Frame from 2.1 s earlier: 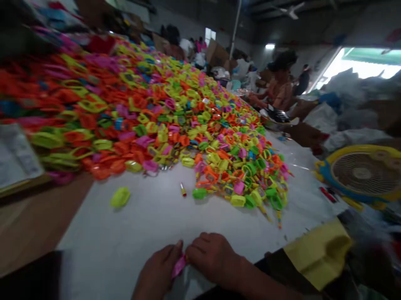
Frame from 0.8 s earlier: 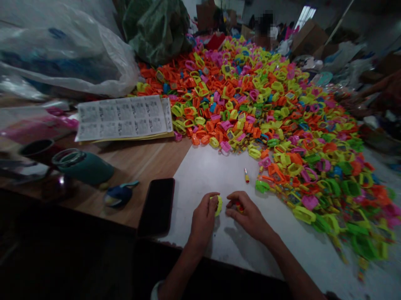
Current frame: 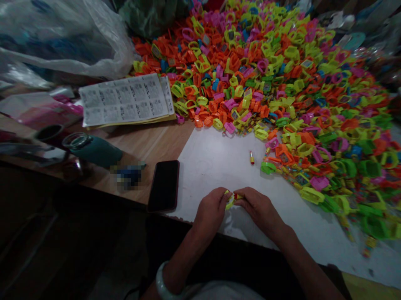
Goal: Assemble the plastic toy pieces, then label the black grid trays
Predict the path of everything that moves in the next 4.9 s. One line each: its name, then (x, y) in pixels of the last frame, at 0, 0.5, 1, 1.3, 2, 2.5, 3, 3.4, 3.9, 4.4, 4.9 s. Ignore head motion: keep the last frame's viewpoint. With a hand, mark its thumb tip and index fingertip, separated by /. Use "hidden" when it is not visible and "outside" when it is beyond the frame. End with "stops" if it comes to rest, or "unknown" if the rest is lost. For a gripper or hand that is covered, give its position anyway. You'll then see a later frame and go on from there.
yellow plastic toy shell: (229, 201) (228, 210) hidden hidden hidden hidden hidden hidden hidden hidden hidden
pink plastic toy shell: (229, 127) (229, 127) (229, 127) (230, 139) (231, 178) (225, 189) (228, 201) (228, 203) (226, 215) (232, 207) hidden
yellow and red toy pin: (252, 158) (252, 158) (252, 158) (249, 164) (239, 180) (237, 195) (236, 193) (234, 196) hidden hidden hidden
left hand: (229, 193)/(230, 201) (230, 197)/(227, 209) (226, 150)/(225, 150) (228, 130)/(231, 127) (219, 172)/(222, 169) (220, 180)/(226, 176) (226, 190)/(231, 198) (227, 190)/(229, 201) (231, 194)/(225, 211) (237, 184)/(236, 207) (217, 163)/(218, 158)
right hand: (236, 202)/(233, 198) (235, 209)/(236, 208) (302, 166)/(299, 155) (252, 157)/(247, 159) (237, 185)/(234, 182) (234, 202)/(232, 190) (238, 198)/(230, 191) (239, 200)/(229, 193) (231, 214)/(231, 209) (240, 205)/(241, 204) (263, 125)/(252, 113)

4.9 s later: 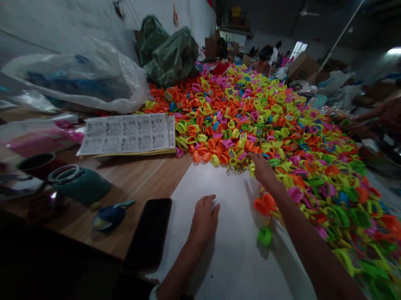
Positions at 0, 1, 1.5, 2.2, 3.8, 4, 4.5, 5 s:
pink plastic toy shell: hidden (212, 208) (212, 208) (212, 208) (218, 238) (216, 236) (219, 241) (226, 257)
bunch of yellow and red toy pins: hidden (233, 190) (233, 190) (234, 188) hidden (261, 231) (282, 287) (250, 265)
left hand: (216, 204)/(216, 198) (212, 220)/(205, 202) (208, 232)/(207, 215) (208, 232)/(208, 219) (224, 247)/(213, 242) (222, 244)/(214, 239) (218, 238)/(217, 228) (226, 252)/(227, 253)
right hand: (260, 167)/(250, 155) (242, 201)/(242, 194) (242, 210)/(245, 206) (236, 189)/(237, 186) unknown

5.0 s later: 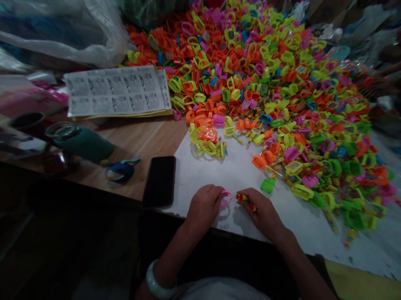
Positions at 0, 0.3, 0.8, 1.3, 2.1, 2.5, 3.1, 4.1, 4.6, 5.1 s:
pink plastic toy shell: (225, 198) (225, 198) (223, 209) (228, 217) hidden hidden hidden hidden hidden hidden
yellow plastic toy shell: (221, 150) (221, 150) (221, 150) (221, 150) (222, 150) (225, 178) (226, 189) (222, 198) (222, 204) hidden
bunch of yellow and red toy pins: (245, 201) (241, 203) (233, 211) (242, 224) (231, 151) (239, 179) (240, 193) (236, 199) (231, 206) hidden
left hand: (225, 194)/(226, 196) (224, 195)/(224, 199) (222, 199)/(222, 207) (231, 206)/(230, 212) (213, 169)/(215, 167) (220, 175)/(223, 167) (220, 191)/(224, 187) (220, 191)/(224, 193) (226, 193)/(224, 206) (215, 172)/(218, 178)
right hand: (241, 203)/(237, 198) (238, 204)/(232, 202) (232, 209)/(233, 213) (238, 216)/(238, 220) (226, 151)/(227, 155) (227, 182)/(230, 187) (232, 195)/(230, 190) (236, 200)/(227, 195) (233, 204)/(232, 207) (257, 154)/(255, 149)

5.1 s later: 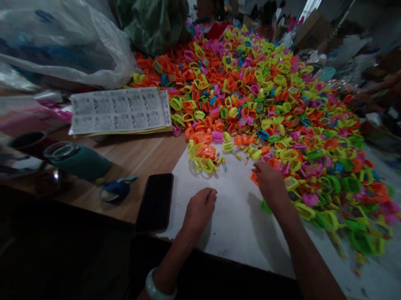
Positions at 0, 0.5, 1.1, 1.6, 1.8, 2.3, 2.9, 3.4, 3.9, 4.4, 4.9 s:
yellow plastic toy shell: (207, 165) (207, 165) (218, 196) (227, 204) (229, 205) (226, 211) (224, 213) (226, 217) (225, 221) (228, 221) (228, 226)
bunch of yellow and red toy pins: hidden hidden (236, 202) (246, 204) (246, 205) (242, 213) (245, 220) (247, 220) (243, 226) (246, 219) (248, 235)
left hand: (215, 191)/(218, 196) (203, 186)/(204, 182) (208, 183)/(219, 181) (224, 199)/(228, 192) (227, 205)/(229, 198) (231, 215)/(236, 204) (222, 207)/(225, 209) (226, 213)/(228, 214) (225, 213)/(226, 221) (227, 213)/(226, 220) (228, 215)/(226, 227)
right hand: (256, 171)/(255, 166) (221, 173)/(219, 164) (224, 203)/(227, 206) (233, 208)/(235, 196) (232, 210)/(232, 198) (229, 222)/(228, 212) (237, 222)/(233, 212) (242, 215)/(231, 207) (237, 225)/(230, 216) (242, 219)/(234, 211) (239, 228)/(236, 220)

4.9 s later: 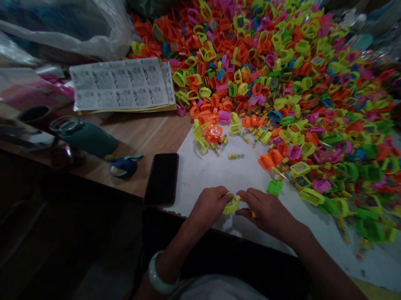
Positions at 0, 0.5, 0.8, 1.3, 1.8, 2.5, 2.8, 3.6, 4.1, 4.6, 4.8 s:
yellow plastic toy shell: (231, 205) (235, 207) (241, 200) hidden hidden hidden hidden hidden hidden hidden hidden
yellow plastic toy shell: hidden hidden (200, 145) (199, 136) (219, 163) (218, 163) (219, 162) (221, 187) (231, 185) (230, 182) (227, 178)
bunch of yellow and red toy pins: (251, 214) hidden hidden hidden hidden (230, 172) (240, 162) (243, 186) (250, 181) (245, 182) (246, 184)
orange plastic toy shell: hidden hidden hidden (211, 136) (217, 151) (209, 155) (217, 152) (246, 149) stops
left hand: (232, 195)/(229, 206) (238, 198)/(234, 207) (244, 196)/(244, 200) (210, 153)/(209, 142) (209, 171)/(214, 166) (215, 168)/(221, 167) (211, 162)/(213, 154) (220, 174)/(224, 173) (228, 187)/(233, 177) (232, 192)/(233, 181) (227, 184)/(224, 173)
right hand: (242, 207)/(240, 200) (249, 206)/(245, 203) (262, 201)/(254, 196) (251, 163)/(243, 153) (240, 166)/(231, 162) (227, 175)/(215, 169) (231, 159)/(229, 161) (227, 188)/(232, 190) (233, 182)/(243, 176) (234, 180)/(235, 182) (235, 182)/(239, 186)

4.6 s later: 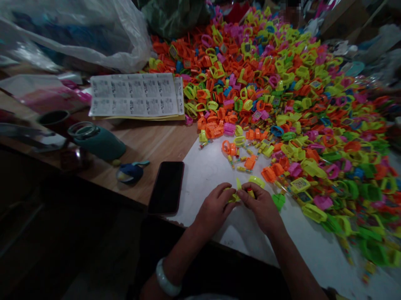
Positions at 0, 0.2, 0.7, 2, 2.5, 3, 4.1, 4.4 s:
yellow plastic toy shell: (237, 193) (234, 189) (231, 193) hidden (244, 177) (241, 183) (235, 196) (235, 197)
bunch of yellow and red toy pins: (251, 194) (252, 196) (247, 204) hidden (259, 196) (259, 200) (251, 208) (251, 213)
left hand: (237, 203)/(238, 192) (233, 196)/(230, 184) (236, 194)/(233, 200) unknown
right hand: (240, 191)/(241, 194) (241, 193)/(244, 198) (234, 203)/(231, 203) unknown

